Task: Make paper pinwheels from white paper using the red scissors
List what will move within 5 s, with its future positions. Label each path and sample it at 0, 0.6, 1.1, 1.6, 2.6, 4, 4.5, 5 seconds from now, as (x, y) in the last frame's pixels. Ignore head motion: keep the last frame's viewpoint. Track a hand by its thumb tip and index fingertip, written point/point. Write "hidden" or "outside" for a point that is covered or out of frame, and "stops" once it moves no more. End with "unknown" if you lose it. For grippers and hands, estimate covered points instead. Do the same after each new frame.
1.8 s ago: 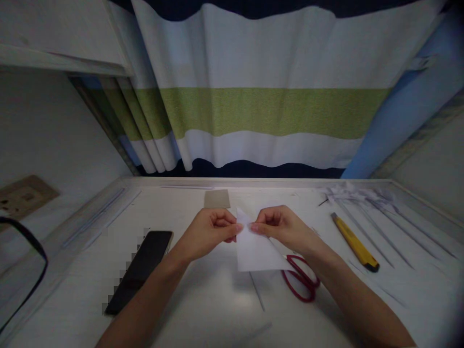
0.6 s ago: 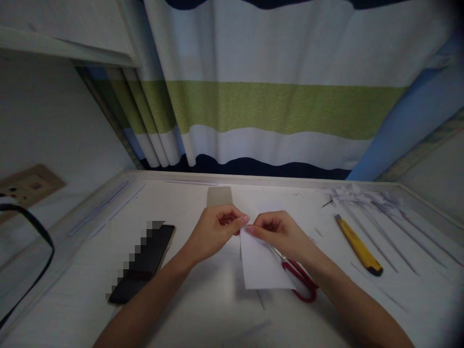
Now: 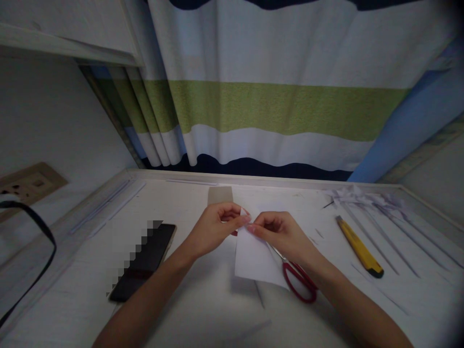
folded white paper triangle: (254, 259) (244, 248) (234, 236) (223, 221) (238, 235) (247, 224) (246, 223) (258, 201)
left hand: (251, 219)/(249, 220) (239, 210)/(237, 213) (228, 201)/(225, 205) (213, 191)/(209, 194) (193, 179)/(210, 182) (241, 215)/(239, 215) (239, 213)/(237, 212) (240, 218)/(239, 227)
right hand: (248, 228)/(253, 237) (245, 228)/(257, 243) (243, 228)/(252, 243) (247, 227)/(255, 245) (277, 219)/(269, 219) (269, 219)/(271, 220) (270, 220)/(272, 220) (277, 211)/(279, 210)

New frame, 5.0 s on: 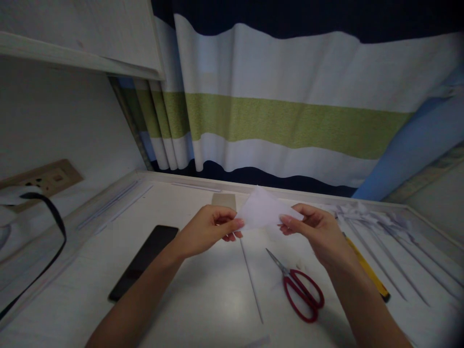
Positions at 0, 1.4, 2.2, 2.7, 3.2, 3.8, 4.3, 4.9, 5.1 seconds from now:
folded white paper triangle: (262, 210) (270, 249) (256, 248) (238, 274) (244, 274) (258, 270) (228, 273) (217, 270) (219, 272)
red-handled scissors: (296, 285) (296, 285) (296, 285) (294, 286) (306, 272) (293, 292) (300, 316) (294, 334) (294, 332)
left hand: (245, 224)/(243, 234) (244, 219)/(239, 227) (271, 274)/(272, 283) (253, 295)/(249, 311) (263, 292)/(259, 315) (278, 292)/(278, 301) (260, 279)/(262, 313) (246, 269)/(259, 303) (248, 272)/(260, 305)
right hand: (281, 220)/(283, 220) (278, 237)/(284, 244) (266, 241)/(268, 247) (301, 296)/(304, 292) (296, 287)/(296, 272) (275, 310)/(281, 295) (310, 323)/(276, 309) (302, 347)/(275, 335) (300, 342)/(276, 337)

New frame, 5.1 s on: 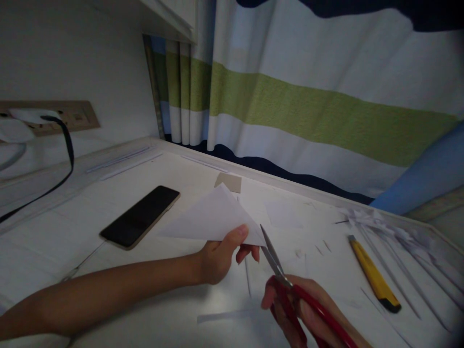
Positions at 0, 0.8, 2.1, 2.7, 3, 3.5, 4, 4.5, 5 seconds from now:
red-handled scissors: (289, 293) (302, 297) stops
right hand: (297, 301)/(265, 301) (302, 303)/(273, 315) (309, 304)/(274, 316) (303, 301)/(278, 320) (311, 303)/(277, 317) (304, 300)/(278, 320) (303, 301)/(282, 317) (302, 300)/(288, 322) (301, 300)/(290, 321)

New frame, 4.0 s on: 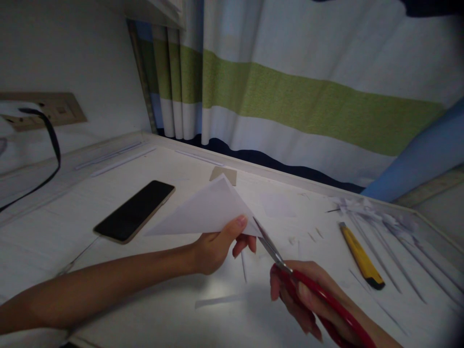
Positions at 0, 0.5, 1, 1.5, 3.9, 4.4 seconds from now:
left hand: (246, 216)/(249, 254) (244, 217)/(249, 253) (245, 216)/(250, 253) (243, 216)/(249, 253) (247, 222)/(245, 262) (247, 222)/(243, 262)
right hand: (292, 281)/(273, 297) (291, 280)/(279, 301) (291, 280)/(281, 301) (290, 281)/(286, 306) unknown

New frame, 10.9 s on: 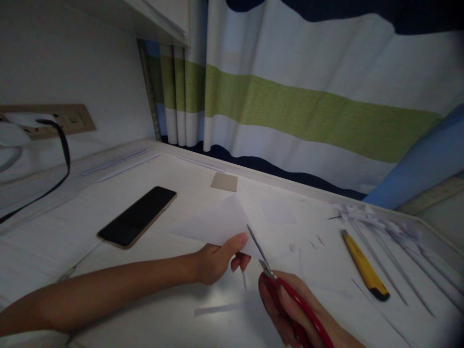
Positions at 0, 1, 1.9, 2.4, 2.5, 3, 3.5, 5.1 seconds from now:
folded white paper triangle: (222, 225) (223, 227) (222, 228) (222, 229) (222, 229) (223, 230) (223, 231) (227, 235)
left hand: (248, 233)/(239, 270) (247, 237)/(233, 273) (248, 237)/(233, 274) (247, 236)/(234, 274) (247, 235)/(234, 274) (249, 238)/(231, 275) (251, 239)/(231, 276) (254, 245)/(229, 279)

